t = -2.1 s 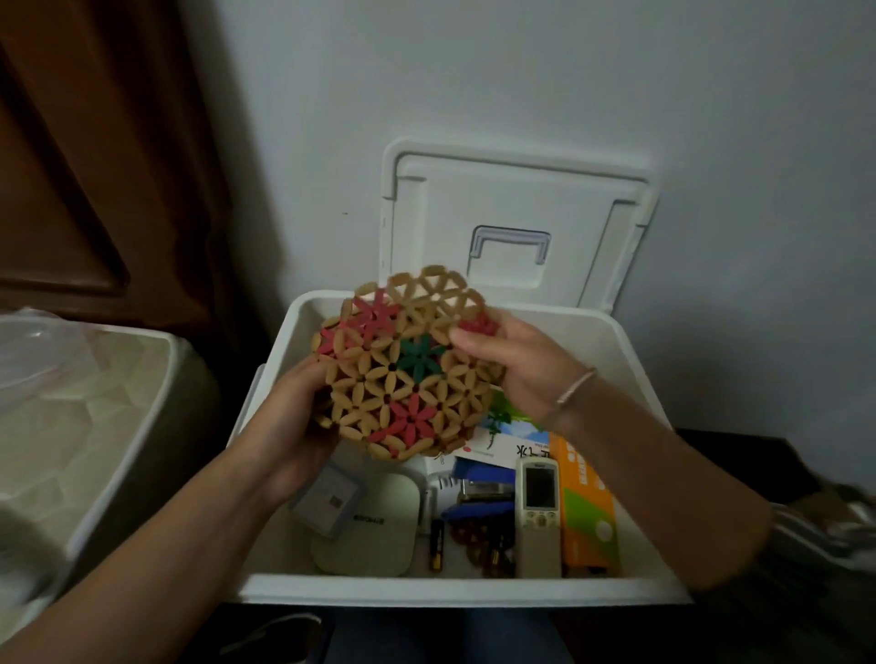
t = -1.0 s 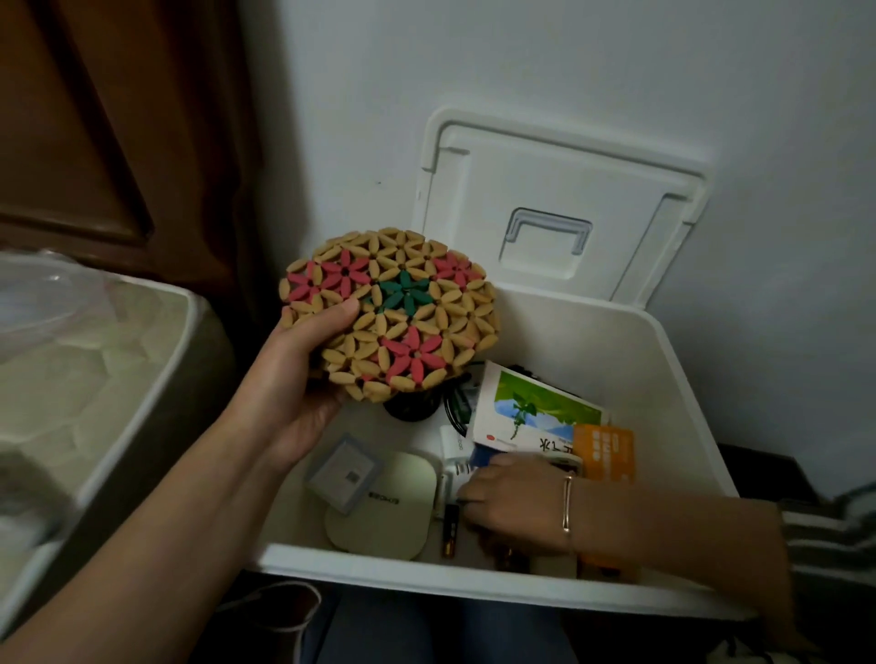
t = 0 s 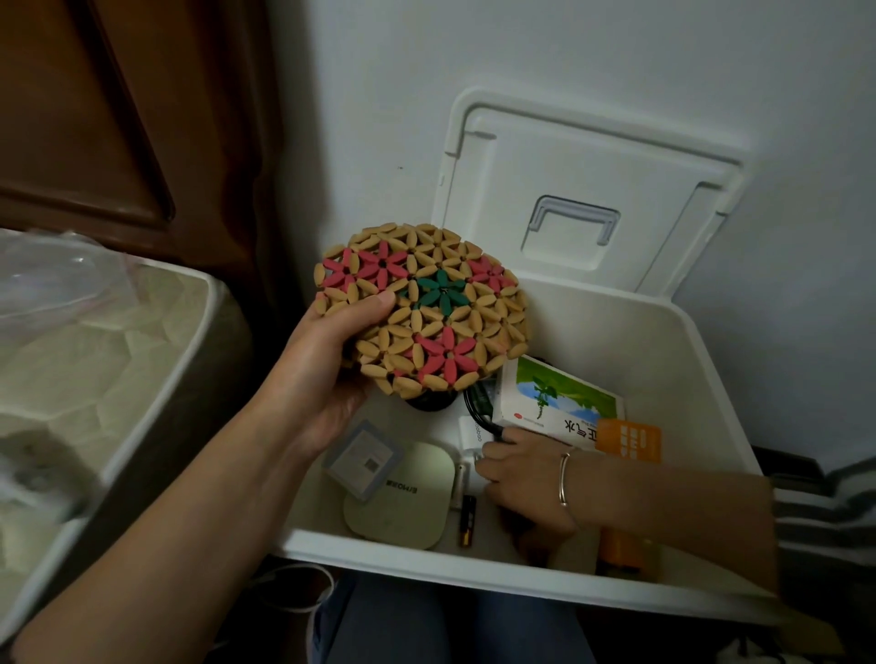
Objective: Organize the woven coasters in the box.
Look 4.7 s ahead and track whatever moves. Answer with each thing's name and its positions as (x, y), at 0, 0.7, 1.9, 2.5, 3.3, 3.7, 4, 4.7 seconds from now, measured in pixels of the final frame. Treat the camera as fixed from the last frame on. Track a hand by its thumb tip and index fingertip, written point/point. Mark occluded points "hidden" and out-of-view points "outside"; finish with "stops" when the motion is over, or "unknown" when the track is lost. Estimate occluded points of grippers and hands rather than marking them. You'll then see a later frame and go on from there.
stack of woven coasters: (424, 309) (425, 315) (484, 339) (398, 279) (392, 279) (391, 285) (396, 291) (301, 309)
woven flower coaster: (528, 539) (538, 505) (525, 332) hidden hidden hidden hidden hidden
white plastic storage box: (523, 438) (523, 438) (523, 438) (523, 438) (523, 438) (523, 438) (532, 446) (510, 389)
white remote control: (583, 510) (583, 510) (583, 510) (586, 518) (436, 479) (508, 520) stops
left hand: (395, 302)/(396, 273) (406, 308)/(404, 277) (453, 332)/(460, 326) (363, 286)/(371, 261) (357, 287)/(356, 260) (360, 289)/(359, 264) (370, 291)/(374, 269) (259, 315)/(286, 291)
right hand: (514, 540)/(504, 488) (543, 463)/(541, 456) (555, 306)/(552, 253) (581, 483)/(538, 457) (428, 450)/(422, 411) (585, 467)/(566, 427) (623, 611)/(583, 547) (577, 478)/(563, 447)

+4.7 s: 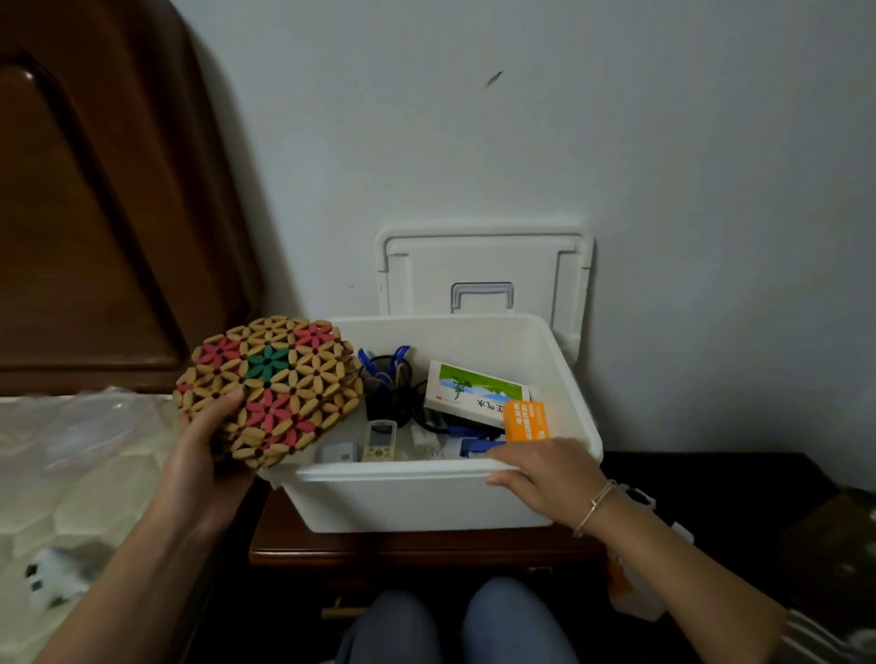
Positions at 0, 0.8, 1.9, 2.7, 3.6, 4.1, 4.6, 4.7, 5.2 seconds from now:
stack of woven coasters: (271, 387) (373, 490) (441, 472) (451, 473) (449, 468) (451, 473) (458, 464) stops
white plastic storage box: (435, 422) (424, 384) stops
left hand: (246, 395)/(261, 379) (348, 492)/(346, 445) (419, 492)/(410, 456) (410, 441)/(404, 453) (390, 441)/(392, 447) (423, 440)/(405, 450) (444, 451)/(428, 433) (452, 468)/(441, 436) (458, 489)/(456, 439)
right hand: (484, 471)/(480, 455) (472, 419)/(468, 390) (458, 492)/(475, 444) (453, 500)/(490, 451) (447, 497)/(485, 448) (448, 501)/(484, 451) (444, 493)/(476, 450) (446, 491)/(476, 451) (453, 493)/(473, 452)

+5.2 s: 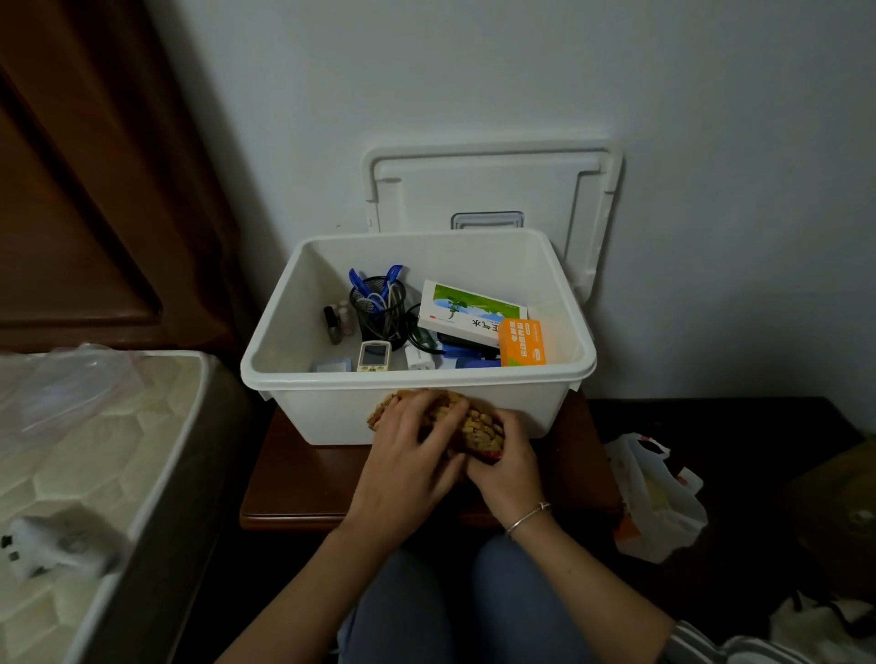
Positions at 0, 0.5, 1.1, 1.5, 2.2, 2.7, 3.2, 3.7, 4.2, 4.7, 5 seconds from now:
stack of woven coasters: (458, 424) (444, 434) (442, 435) (451, 450) (369, 516) (236, 474) (323, 384) (433, 313) (507, 265) (532, 267) (537, 266)
white plastic storage box: (420, 335) (420, 335) (420, 335) (420, 335) (420, 335) (431, 354) (459, 410) (436, 400) stops
orange carton: (521, 342) (521, 342) (521, 342) (521, 342) (521, 342) (521, 342) (521, 342) (521, 342) (521, 342) (565, 448) (563, 449)
left hand: (462, 453)/(458, 399) (441, 453)/(396, 408) (444, 452)/(409, 420) (447, 440)/(403, 427) (346, 528)/(358, 461) (201, 489)/(225, 433) (302, 393)/(308, 356) (409, 316)/(421, 298) (454, 324)/(435, 299) (525, 471)/(551, 478) (539, 463)/(564, 476)
right hand: (456, 454)/(479, 411) (446, 459)/(481, 409) (450, 462)/(480, 413) (458, 465)/(476, 425) (437, 405)/(443, 398) (454, 399)/(460, 387) (473, 490)/(469, 462) (563, 266)/(496, 309) (520, 265)/(524, 244) (540, 271)/(556, 256) (546, 269)/(565, 254)

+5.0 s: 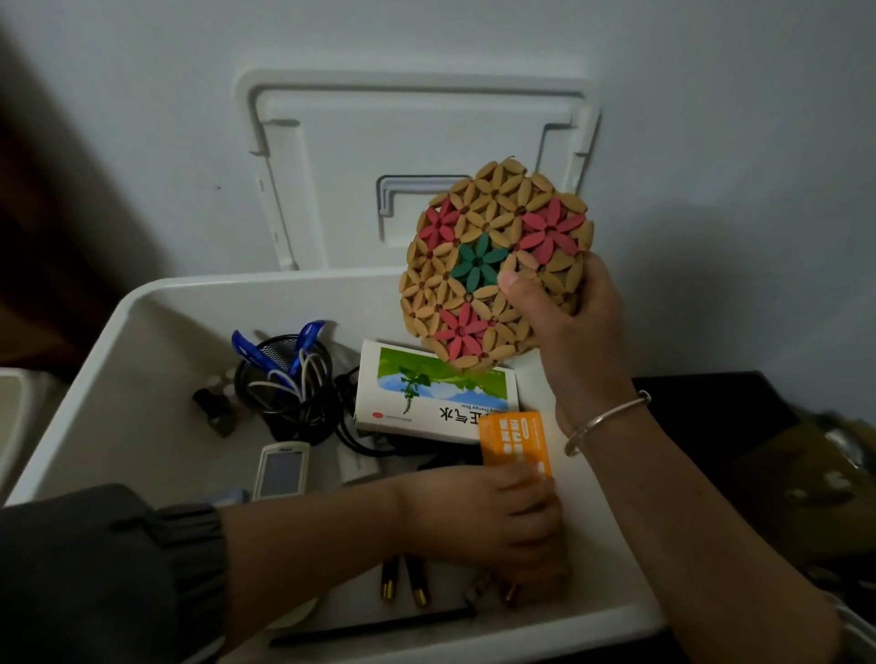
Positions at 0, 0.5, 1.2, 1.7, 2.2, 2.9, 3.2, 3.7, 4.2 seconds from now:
orange carton: (521, 486) (303, 486) (234, 473) stops
handful of batteries: (493, 591) (493, 591) (493, 591) (520, 577) (509, 569) (402, 529) (340, 506) (204, 455) (150, 475)
left hand: (494, 522)/(525, 532) (282, 522)/(332, 497) (421, 567)/(443, 567) (480, 585)/(540, 561) (474, 570)/(526, 556) (486, 578)/(497, 569) (467, 568)/(472, 557) (254, 406)/(288, 430) (225, 432)/(215, 439)

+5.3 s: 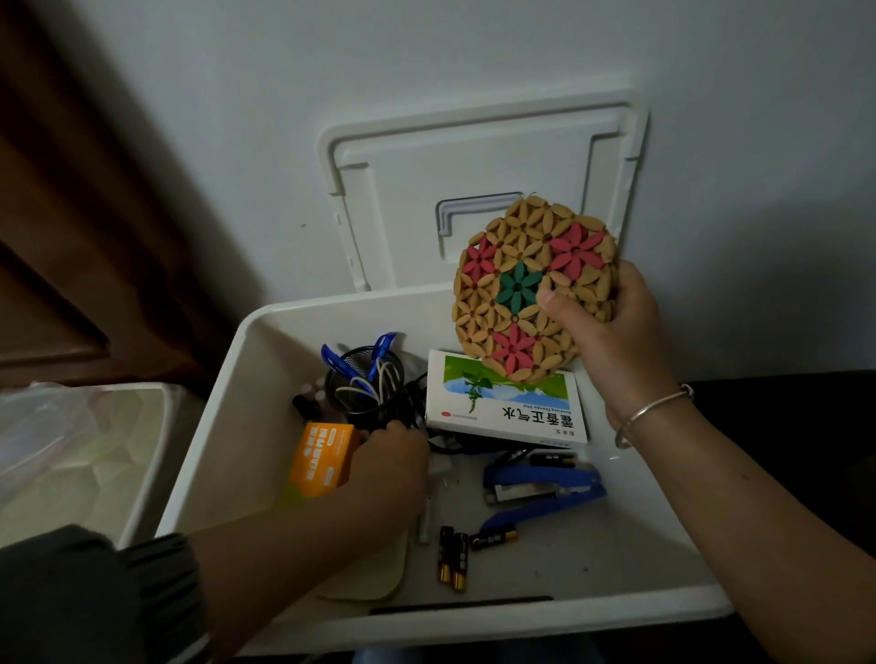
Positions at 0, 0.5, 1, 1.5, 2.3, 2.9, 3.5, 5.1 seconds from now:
blue stapler: (542, 489) (542, 489) (542, 489) (542, 489) (542, 489) (542, 489) (550, 489) (307, 492)
black comb: (461, 604) (461, 604) (469, 595) (465, 589) (314, 528) (396, 427) (401, 474) (401, 474)
left hand: (409, 473)/(411, 435) (484, 578)/(478, 556) (498, 582)/(482, 596) (499, 572)/(502, 575) (338, 480)/(338, 478) (371, 469)/(385, 452) (487, 560)/(497, 499) (332, 494)/(290, 501)
right hand: (541, 287)/(569, 265) (543, 286)/(572, 266) (541, 287)/(568, 265) (541, 286)/(569, 267) (548, 284)/(576, 260) (551, 284)/(580, 256) stops

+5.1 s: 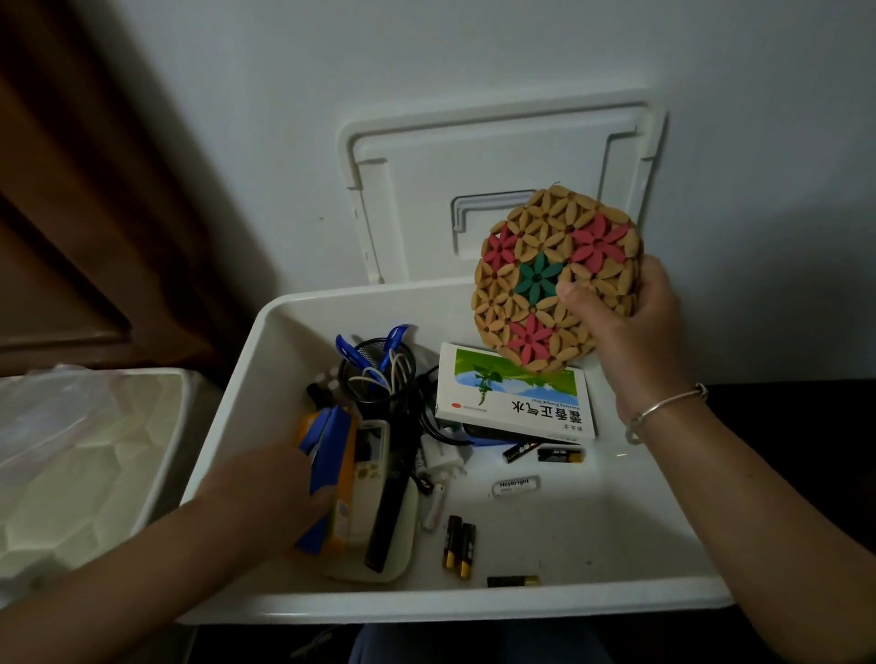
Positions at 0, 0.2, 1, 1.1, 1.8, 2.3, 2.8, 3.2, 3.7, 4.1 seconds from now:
blue stapler: (320, 476) (331, 469) (348, 442) stops
handful of black and gold batteries: (461, 548) (461, 548) (515, 551) (506, 542) (488, 522) (486, 516) (521, 507) (519, 514) (568, 521) (580, 515)
left hand: (343, 480)/(303, 486) (371, 486)/(341, 467) (499, 551)/(494, 523) (489, 537)/(486, 510) (493, 564)/(454, 496) (455, 519)/(465, 491) (483, 536)/(496, 497) (487, 527)/(503, 496) (514, 517)/(530, 489) (545, 489)/(544, 465)

